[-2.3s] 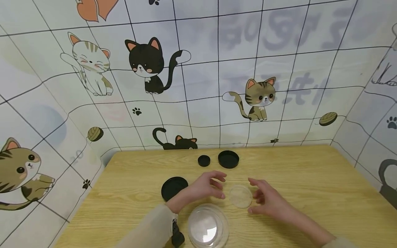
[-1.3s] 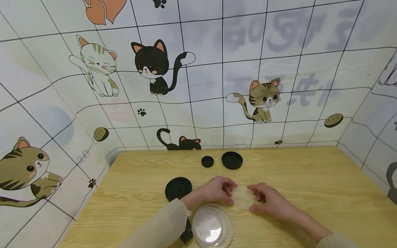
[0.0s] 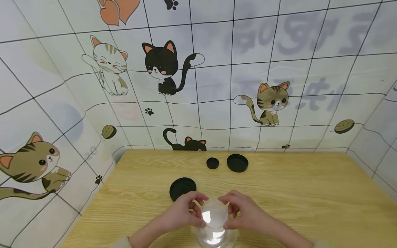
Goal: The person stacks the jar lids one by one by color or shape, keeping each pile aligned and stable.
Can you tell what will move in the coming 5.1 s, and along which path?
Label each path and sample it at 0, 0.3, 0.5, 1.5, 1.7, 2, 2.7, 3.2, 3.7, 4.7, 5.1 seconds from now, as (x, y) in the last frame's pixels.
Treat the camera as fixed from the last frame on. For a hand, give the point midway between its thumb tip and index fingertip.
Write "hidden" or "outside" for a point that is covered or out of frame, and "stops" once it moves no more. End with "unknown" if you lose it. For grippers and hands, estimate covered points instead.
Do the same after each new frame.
small clear plastic lid: (215, 213) (211, 222) (211, 224) (211, 226) stops
medium black jar lid: (238, 163) (238, 163) (238, 163) (238, 163) (238, 163) (238, 163) (238, 163) (238, 163) (238, 163) (241, 169) (240, 176)
left hand: (210, 212) (206, 221) (206, 224) (206, 227) (206, 227) (205, 223) (223, 181) (230, 166) (231, 163) (235, 170) (234, 177)
right hand: (223, 214) (218, 223) (218, 225) (219, 227) (219, 227) (219, 226) (241, 184) (248, 166) (247, 164) (249, 170) (249, 177)

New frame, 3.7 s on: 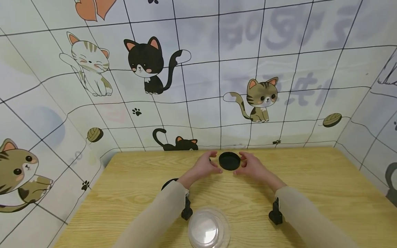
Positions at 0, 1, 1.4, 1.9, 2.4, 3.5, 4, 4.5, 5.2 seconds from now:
medium black jar lid: (230, 161) (232, 167) (232, 174) (235, 174) (243, 184) (264, 220) (266, 226) stops
left hand: (223, 161) (227, 168) (226, 176) (229, 175) (237, 185) (258, 221) (260, 226) (238, 198) (172, 182)
right hand: (239, 162) (241, 168) (241, 175) (243, 176) (254, 184) (275, 221) (277, 225) (266, 206) (221, 182)

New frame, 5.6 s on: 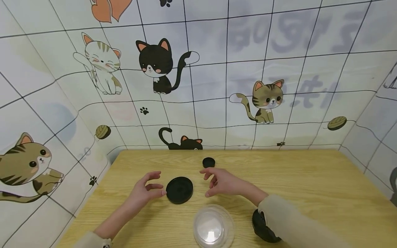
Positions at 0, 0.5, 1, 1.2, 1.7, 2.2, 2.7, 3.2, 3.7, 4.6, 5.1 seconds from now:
large black jar lid: (179, 190) (179, 190) (180, 189) (180, 190) (181, 189) (188, 188) (208, 183) (228, 188) (238, 193) stops
left hand: (166, 182) (169, 188) (171, 190) (171, 191) (174, 191) (181, 190) (201, 185) (219, 190) (228, 194) stops
right hand: (205, 183) (196, 184) (194, 187) (193, 188) (193, 188) (199, 187) (220, 182) (240, 188) (249, 193) (251, 194) (253, 194)

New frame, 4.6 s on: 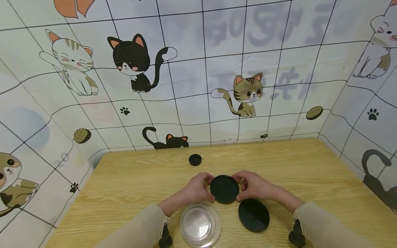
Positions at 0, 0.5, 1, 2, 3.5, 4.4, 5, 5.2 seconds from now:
medium black jar lid: (254, 215) (254, 215) (254, 215) (254, 215) (225, 187) (226, 188) (245, 204) (251, 209)
large black jar lid: (225, 189) (225, 188) (225, 189) (225, 189) (225, 189) (226, 191) (245, 207) (251, 212)
left hand: (216, 190) (216, 189) (217, 187) (245, 216) (218, 188) (219, 190) (233, 203) (237, 207)
right hand: (236, 188) (238, 187) (241, 186) (264, 212) (231, 186) (236, 188) (254, 204) (260, 209)

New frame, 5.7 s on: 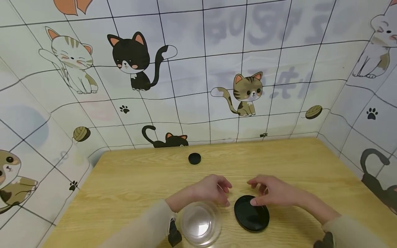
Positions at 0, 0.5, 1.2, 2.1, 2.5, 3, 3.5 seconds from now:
small black jar lid: (195, 158) (195, 158) (194, 158) (199, 164) (213, 166) (231, 187) (248, 208)
left hand: (232, 196) (193, 154) (192, 158) (198, 165) (211, 168) (229, 188) (244, 209)
right hand: (251, 192) (208, 160) (201, 159) (206, 166) (220, 168) (240, 189) (254, 209)

